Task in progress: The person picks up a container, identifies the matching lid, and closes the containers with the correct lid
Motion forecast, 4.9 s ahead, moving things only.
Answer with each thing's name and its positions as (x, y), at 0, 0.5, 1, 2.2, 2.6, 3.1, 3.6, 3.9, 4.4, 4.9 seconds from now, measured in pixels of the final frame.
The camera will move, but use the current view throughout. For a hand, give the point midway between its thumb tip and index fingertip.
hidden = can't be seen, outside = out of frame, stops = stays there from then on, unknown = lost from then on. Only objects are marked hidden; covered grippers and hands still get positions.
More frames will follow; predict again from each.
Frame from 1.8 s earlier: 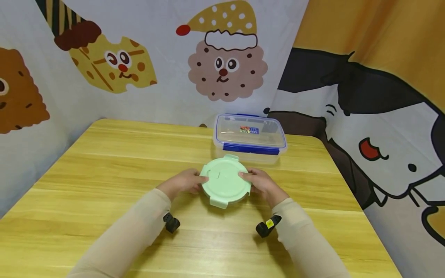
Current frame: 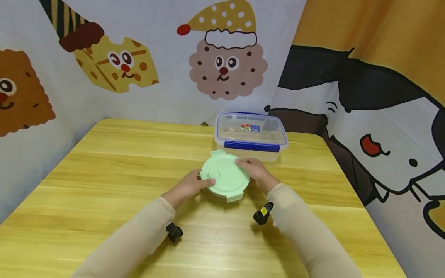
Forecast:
left hand: (209, 177) (206, 165) (209, 164) (210, 166) (209, 168) (210, 170) (211, 175) (210, 176) (210, 177) (201, 172)
right hand: (239, 162) (248, 169) (247, 175) (246, 173) (245, 172) (243, 170) (242, 167) (240, 165) (238, 164) (243, 164)

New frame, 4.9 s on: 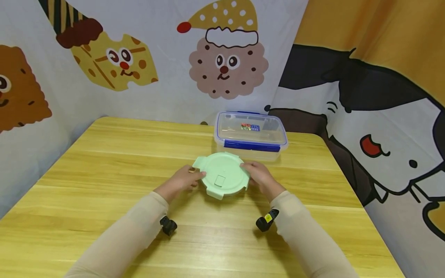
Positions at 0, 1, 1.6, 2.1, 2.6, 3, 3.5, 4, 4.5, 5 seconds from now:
right hand: (243, 164) (244, 173) stops

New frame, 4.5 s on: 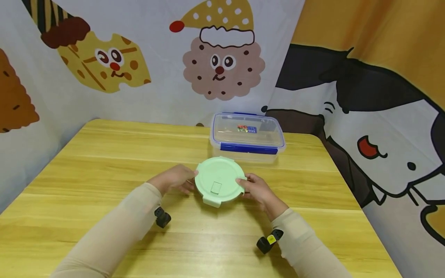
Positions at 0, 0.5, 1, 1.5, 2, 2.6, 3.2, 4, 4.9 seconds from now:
round container with mint green lid: (220, 180) (220, 181) (220, 181) (218, 182) (212, 182) (198, 175) (187, 167) (177, 158) (173, 150)
left hand: (198, 176) (198, 176) (200, 179) (200, 181) (192, 180) (178, 176) (169, 169) (158, 159) (154, 151)
right hand: (239, 178) (240, 177) (239, 180) (238, 183) (231, 182) (217, 174) (206, 164) (195, 154) (191, 146)

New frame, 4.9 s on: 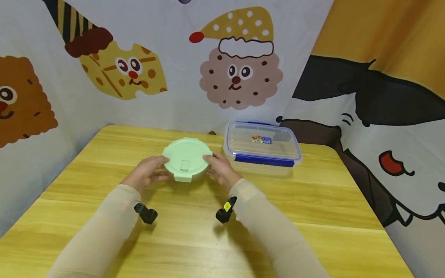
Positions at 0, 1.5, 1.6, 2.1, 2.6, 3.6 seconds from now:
round container with mint green lid: (187, 158) (184, 146) stops
left hand: (168, 159) (166, 148) (166, 148) (167, 147) stops
right hand: (205, 154) (202, 141) stops

